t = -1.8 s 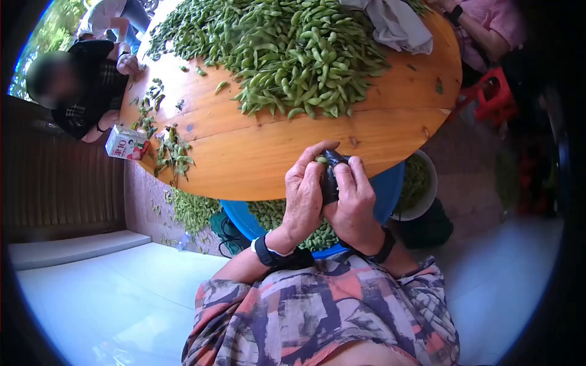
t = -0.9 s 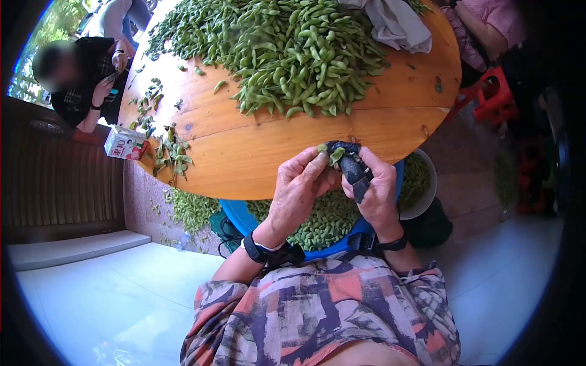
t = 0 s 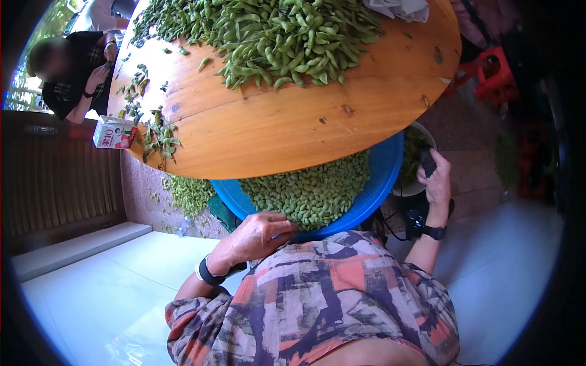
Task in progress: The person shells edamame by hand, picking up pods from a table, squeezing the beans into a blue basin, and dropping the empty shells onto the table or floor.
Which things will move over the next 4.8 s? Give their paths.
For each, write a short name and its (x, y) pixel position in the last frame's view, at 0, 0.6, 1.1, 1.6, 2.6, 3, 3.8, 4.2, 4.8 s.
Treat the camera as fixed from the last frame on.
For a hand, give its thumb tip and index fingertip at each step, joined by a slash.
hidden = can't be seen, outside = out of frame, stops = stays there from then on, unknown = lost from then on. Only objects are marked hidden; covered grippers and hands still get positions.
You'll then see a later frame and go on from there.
green edamame pod: hidden hidden hidden hidden hidden hidden hidden (308, 138) (314, 160)
left hand: (291, 239)/(294, 232) (268, 250)/(274, 240) (255, 182)/(261, 174) (277, 92)/(277, 80) (305, 172)/(307, 149) (297, 187)/(306, 182) (256, 82)/(270, 71) (300, 142)/(302, 142) (313, 167)/(312, 168)
right hand: (424, 156)/(422, 156) (392, 173)/(394, 183) (400, 198)/(406, 201) (387, 147)/(370, 132) (333, 186)/(322, 170) (369, 180)/(360, 156) (458, 146)/(459, 130) (354, 151)/(335, 129) (336, 164)/(312, 152)

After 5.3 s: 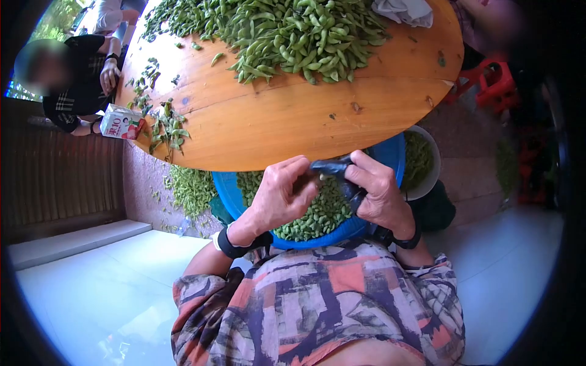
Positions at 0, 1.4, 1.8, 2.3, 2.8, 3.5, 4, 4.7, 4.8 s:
green edamame pod: hidden (328, 140) (336, 161) (332, 155) (329, 158) (437, 151) hidden hidden hidden
left hand: (313, 183)/(310, 182) (320, 150)/(320, 146) (318, 163)/(327, 161) (332, 164)/(328, 168) (326, 167)/(338, 162) (318, 202)/(332, 196) (252, 55)/(251, 48) (306, 135)/(302, 129) (305, 133)/(303, 128)
right hand: (355, 184)/(339, 167) (348, 153)/(332, 148) (362, 146)/(333, 155) (350, 175)/(343, 167) (350, 175)/(345, 155) (449, 162)/(445, 156) (440, 160)/(437, 140) (327, 127)/(314, 116) (327, 133)/(316, 122)

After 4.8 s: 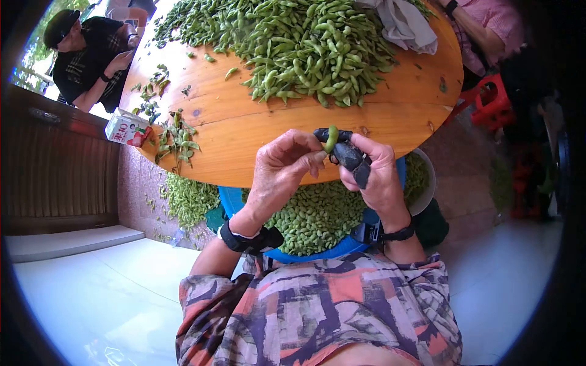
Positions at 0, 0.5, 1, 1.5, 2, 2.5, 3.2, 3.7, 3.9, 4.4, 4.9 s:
green edamame pod: (331, 139) (341, 155) (344, 169) (339, 173) (339, 170) (336, 166) (341, 171) (419, 164) hidden hidden hidden
left hand: (322, 155)/(320, 151) (320, 170)/(322, 167) (331, 186)/(324, 178) (345, 179)/(336, 167) (338, 174)/(347, 163) (338, 170)/(354, 160) (337, 169)/(346, 168) (342, 208)/(352, 203) (309, 112)/(321, 96) (293, 96)/(290, 93) (337, 171)/(336, 170)
right hand: (343, 157)/(332, 146) (360, 158)/(344, 157) (365, 165)/(349, 169) (356, 190)/(348, 175) (351, 192)/(351, 174) (347, 193)/(352, 167) (358, 189)/(358, 170) (430, 186)/(424, 171) (460, 178)/(463, 158) (419, 173)/(409, 165) (357, 174)/(345, 169)

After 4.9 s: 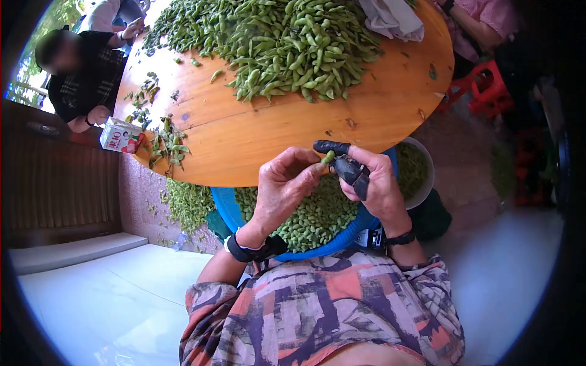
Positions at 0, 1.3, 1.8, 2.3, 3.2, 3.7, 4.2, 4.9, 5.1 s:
green edamame pod: (328, 158) (337, 174) (329, 165) (335, 167) (359, 161) (362, 160) (353, 165) (343, 175) (338, 177)
left hand: (321, 165)/(320, 164) (338, 179)/(335, 163) (324, 167)/(336, 158) (327, 165)/(346, 152) (349, 162)/(356, 162) (346, 167)/(348, 161) (342, 173)/(340, 170) (343, 186)/(343, 174) (335, 185)/(336, 178)
right hand: (342, 167)/(330, 162) (351, 189)/(344, 174) (342, 191)/(342, 171) (336, 184)/(346, 177) (362, 172)/(362, 158) (372, 166)/(369, 148) (357, 178)/(353, 160) (348, 182)/(344, 162) (349, 183)/(341, 165)

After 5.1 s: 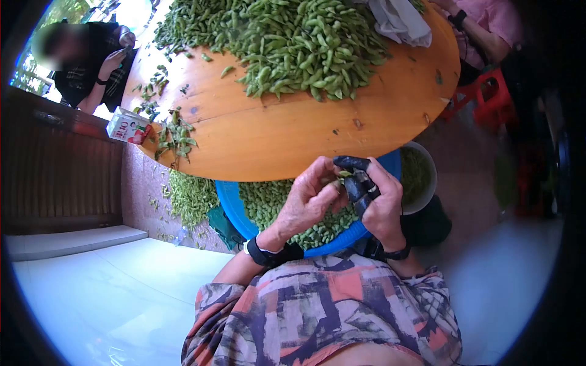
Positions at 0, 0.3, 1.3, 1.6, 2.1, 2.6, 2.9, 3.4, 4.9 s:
green edamame pod: hidden hidden hidden hidden hidden hidden (321, 126) (330, 153) (330, 170)
left hand: (340, 183)/(341, 175) (338, 182)/(342, 178) (344, 188)/(347, 184) (343, 187)/(344, 191) (258, 86)/(260, 81) (263, 76)/(261, 70) (311, 128)/(316, 132) (317, 144)/(328, 147) (332, 171)/(339, 160)
right hand: (355, 181)/(347, 163) (367, 170)/(350, 163) (366, 180)/(351, 161) (360, 183)/(350, 166) (448, 172)/(446, 160) (399, 148)/(384, 130) (336, 140)/(322, 126) (357, 145)/(335, 146) (349, 194)/(348, 175)

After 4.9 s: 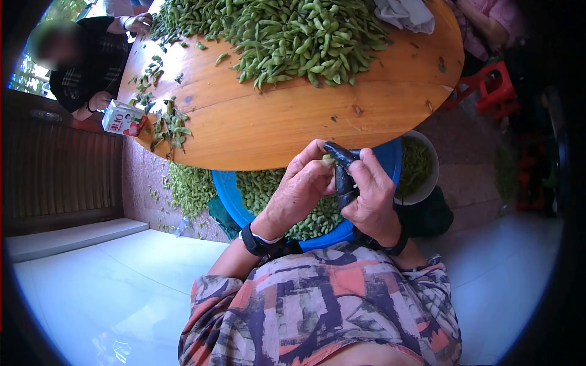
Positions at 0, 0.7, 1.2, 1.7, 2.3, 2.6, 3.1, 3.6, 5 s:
green edamame pod: (328, 159) (365, 157) hidden hidden hidden hidden hidden hidden hidden
green edamame pod: hidden hidden hidden (333, 141) (343, 158) (341, 156) (328, 158) (324, 164) hidden
left hand: (330, 160)/(337, 148) (345, 182)/(355, 178) (269, 83)/(277, 73) (327, 147)/(325, 152) (343, 170)/(337, 165) (340, 162)/(334, 172) (327, 158)/(335, 160) (322, 167)/(335, 155) (219, 57)/(216, 54)
right hand: (348, 184)/(346, 164) (392, 155)/(375, 159) (447, 162)/(445, 150) (348, 153)/(333, 147) (356, 164)/(350, 165) (357, 180)/(352, 166) (349, 182)/(345, 163) (344, 184)/(340, 163) (385, 149)/(375, 125)

